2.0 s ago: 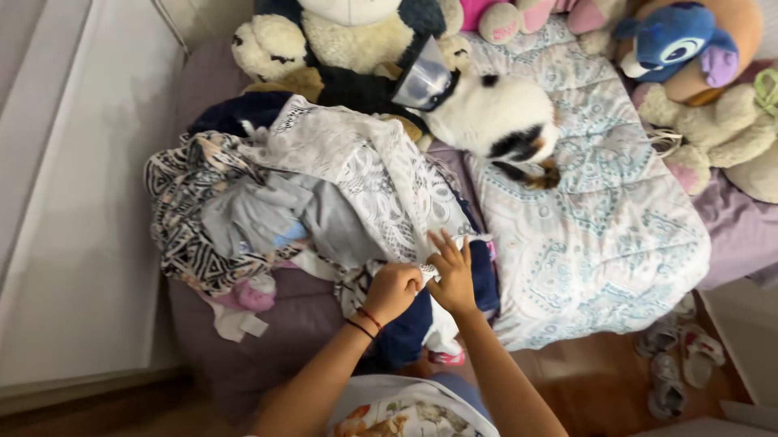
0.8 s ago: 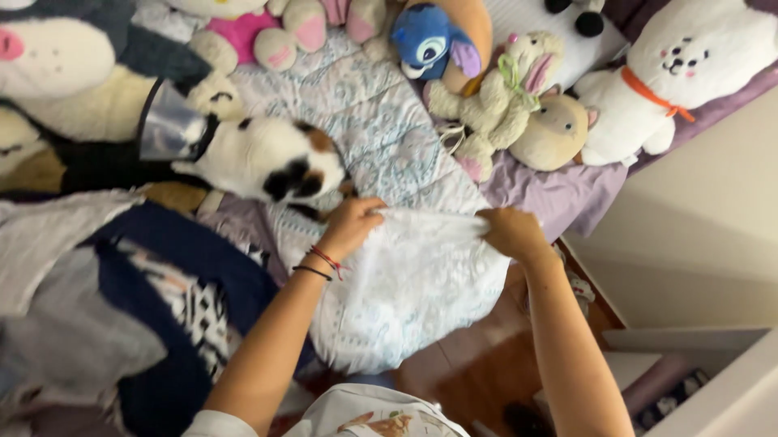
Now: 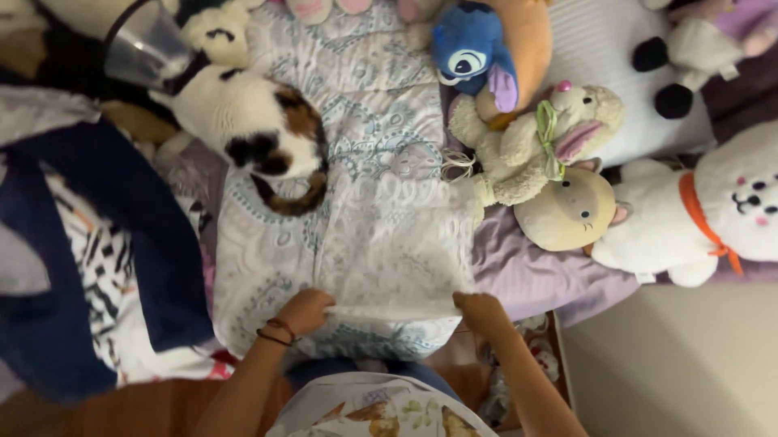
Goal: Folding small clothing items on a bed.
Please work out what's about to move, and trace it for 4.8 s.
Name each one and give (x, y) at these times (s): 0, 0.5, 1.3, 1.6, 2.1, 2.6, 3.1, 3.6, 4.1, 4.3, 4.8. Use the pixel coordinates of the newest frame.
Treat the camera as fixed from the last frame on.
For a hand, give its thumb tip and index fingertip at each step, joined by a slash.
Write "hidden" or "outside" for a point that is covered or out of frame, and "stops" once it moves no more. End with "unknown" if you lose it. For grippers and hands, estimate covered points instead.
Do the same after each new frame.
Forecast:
white lace cloth: (396, 246) (402, 277) (404, 250) (404, 253) (397, 254) (401, 252) (401, 252) (401, 252) (401, 258) (397, 256) (393, 261)
left hand: (327, 313)/(331, 307) (333, 339)/(336, 321) (335, 247)/(321, 222) (336, 281)/(313, 244) (326, 301)/(306, 257) (383, 249)/(382, 223) (353, 258)/(327, 228) (381, 258)/(374, 237) (470, 329)/(471, 314) (466, 332)/(464, 321) (470, 310)/(483, 300)
right hand: (466, 305)/(458, 298) (483, 343)/(478, 317) (471, 251)/(477, 223) (467, 271)/(484, 243) (468, 283)/(479, 256) (396, 258)/(400, 230) (430, 253)/(443, 226) (467, 251)/(471, 253) (463, 248)/(461, 239) (462, 248)/(461, 244) (440, 224)/(445, 216)

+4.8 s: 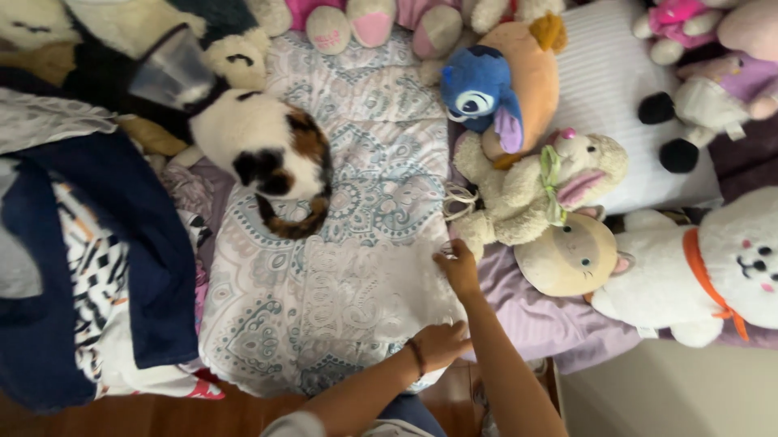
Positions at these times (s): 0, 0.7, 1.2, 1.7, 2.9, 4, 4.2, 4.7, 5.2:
white lace cloth: (383, 291) (351, 284) (358, 280) (358, 280) (358, 280) (357, 262) (349, 262) (349, 262) (361, 261)
left hand: (459, 346)/(473, 336) (367, 333)/(366, 321) (367, 301)/(364, 284) (330, 309)/(324, 267) (333, 334)/(335, 297) (326, 253)/(318, 263) (326, 255)/(319, 263) (352, 268)/(339, 243) (338, 263)/(331, 239)
right hand: (436, 256)/(442, 247) (351, 285)/(362, 258) (381, 346)/(379, 298) (361, 329)/(337, 303) (392, 333)/(372, 301) (386, 251)/(398, 253) (358, 269)/(358, 252) (354, 269)/(361, 241) (382, 262)/(388, 244)

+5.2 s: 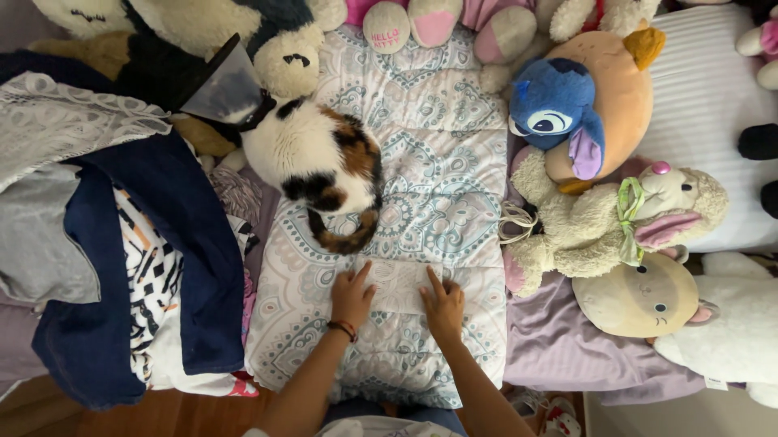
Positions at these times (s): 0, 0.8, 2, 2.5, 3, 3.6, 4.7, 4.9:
white lace cloth: (399, 286) (525, 315) (574, 316) (565, 320) (557, 331) (565, 344) hidden hidden
left hand: (374, 285)/(369, 260) (490, 299)/(508, 276) (565, 325)/(587, 308) (542, 339)/(574, 297) (558, 321)/(572, 295) (563, 328)/(578, 304) (248, 358)/(210, 340) (172, 370)/(135, 352)
right hand: (421, 289)/(428, 269) (544, 357)/(558, 332) (552, 335)/(586, 323) (545, 336)/(586, 326) (575, 345)/(589, 345) (586, 363)/(611, 362) (303, 337)/(296, 315) (219, 342)/(205, 317)

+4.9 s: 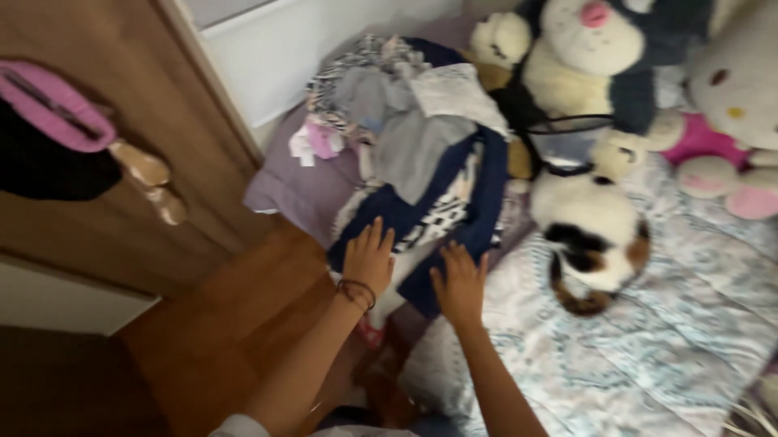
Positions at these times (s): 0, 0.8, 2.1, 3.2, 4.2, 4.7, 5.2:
white lace cloth: (457, 95) (457, 95) (433, 220) (525, 396) (717, 355) (648, 365) (600, 385)
left hand: (391, 258)/(388, 229) (385, 115)/(396, 93) (450, 191)/(463, 199) (574, 389)/(577, 374) (740, 236)/(712, 234) (568, 319)/(577, 308) (523, 342)/(529, 332)
right hand: (433, 270)/(443, 247) (408, 91)/(427, 62) (455, 198)/(471, 199) (553, 397)/(596, 398) outside outside outside

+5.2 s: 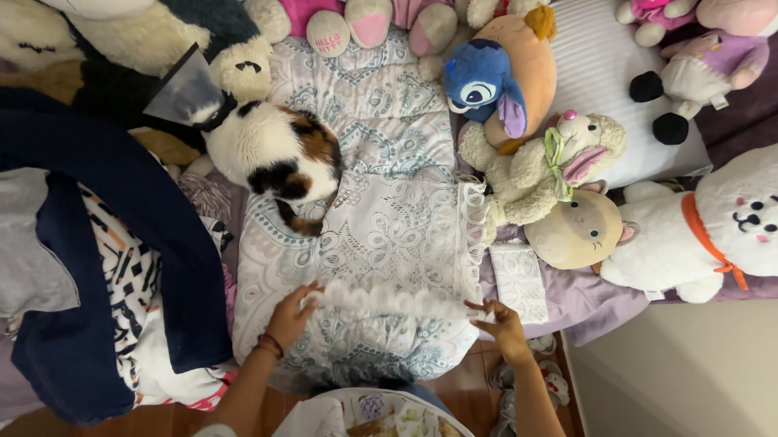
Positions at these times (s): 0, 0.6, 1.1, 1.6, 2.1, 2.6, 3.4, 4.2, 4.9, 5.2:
white lace cloth: (399, 252) (390, 295) (387, 276) (389, 278) (387, 276) (386, 277) (389, 274) (389, 274) (389, 274) (373, 265)
left hand: (317, 300)/(318, 284) (315, 329)/(315, 318) (316, 232)/(307, 234) (319, 241)/(317, 238) (313, 274)/(291, 263) (312, 302)/(308, 271) (341, 282)/(318, 253) (351, 256)/(329, 233) (469, 268)/(482, 261) (466, 255)/(467, 252)
right hand: (472, 324)/(483, 318) (464, 343)/(470, 341) (465, 244)/(472, 235) (458, 255)/(471, 249) (457, 274)/(476, 258) (465, 287)/(467, 265) (426, 283)/(447, 255) (434, 256)/(445, 232) (471, 292)/(485, 281) (469, 291)/(481, 291)

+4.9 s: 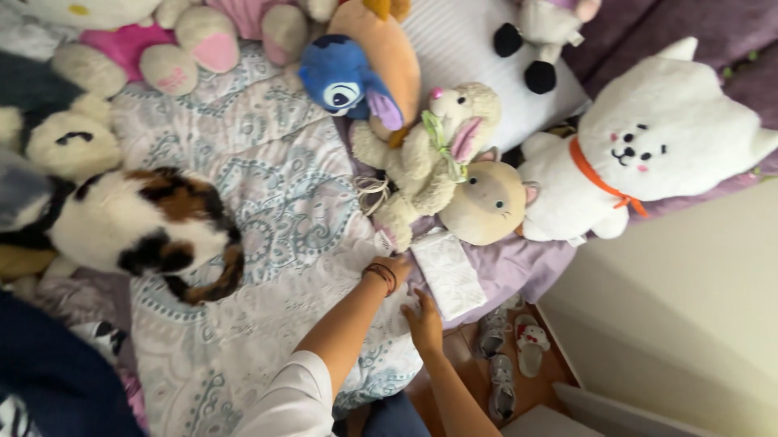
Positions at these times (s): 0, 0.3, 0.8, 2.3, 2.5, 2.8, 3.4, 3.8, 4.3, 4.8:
white lace cloth: (328, 297) (305, 303) (302, 330) (272, 328) (272, 328) (272, 328) (272, 328) (282, 350) (275, 340) (266, 343)
left hand: (399, 276)/(411, 263) (391, 266)/(392, 262) (328, 285)/(328, 287) (268, 341)/(242, 315) (253, 339)/(216, 318) (246, 343)/(211, 317) (237, 401)/(244, 368) (237, 374)/(235, 370) (232, 351)/(229, 358) (262, 348)/(256, 328)
right hand: (403, 306)/(416, 288) (402, 305)/(415, 298) (335, 336)/(343, 329) (279, 357)/(284, 315) (283, 359)/(286, 318) (285, 377)/(281, 328) (333, 349)/(302, 341) (324, 335)/(330, 334) (302, 311)/(318, 315) (289, 346)/(283, 328)

